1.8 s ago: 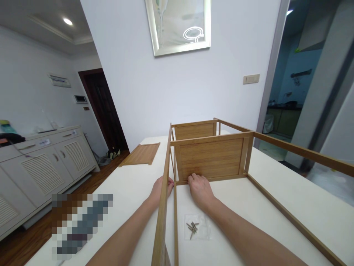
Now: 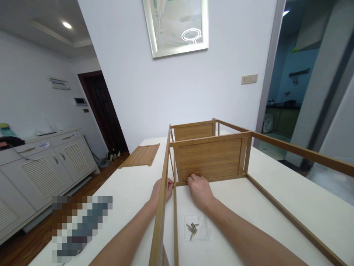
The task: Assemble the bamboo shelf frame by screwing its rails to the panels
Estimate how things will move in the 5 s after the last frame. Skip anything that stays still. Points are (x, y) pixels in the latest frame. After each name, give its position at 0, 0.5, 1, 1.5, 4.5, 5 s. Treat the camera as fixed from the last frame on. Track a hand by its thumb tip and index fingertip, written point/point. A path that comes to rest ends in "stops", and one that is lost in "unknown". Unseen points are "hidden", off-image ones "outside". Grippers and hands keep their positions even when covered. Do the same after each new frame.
right hand: (193, 183)/(191, 185) (193, 183)/(191, 185) (192, 181)/(190, 184) (200, 170)/(198, 173) outside (258, 183)/(251, 179)

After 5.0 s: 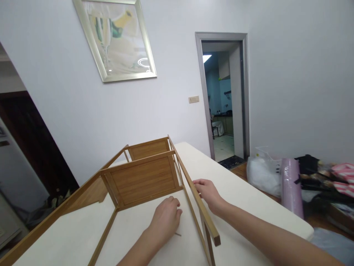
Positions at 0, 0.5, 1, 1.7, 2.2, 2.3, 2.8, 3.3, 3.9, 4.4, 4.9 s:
left hand: (178, 208)/(180, 208) (178, 192)/(182, 187) (178, 188)/(181, 188) unknown
right hand: (195, 188)/(191, 185) (186, 180)/(187, 181) (191, 184)/(189, 184) (191, 186)/(186, 186) (190, 187)/(185, 186) (189, 187)/(185, 187) (189, 187)/(185, 187) (189, 186)/(185, 185) (188, 186)/(185, 185) (187, 187)/(186, 189) (187, 186)/(185, 189)

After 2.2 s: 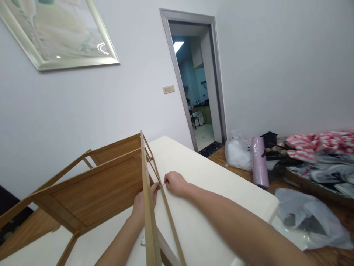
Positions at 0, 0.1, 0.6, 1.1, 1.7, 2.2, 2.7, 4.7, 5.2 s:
bamboo shelf panel: (100, 194) (98, 194) (103, 191) (108, 190) (105, 190) stops

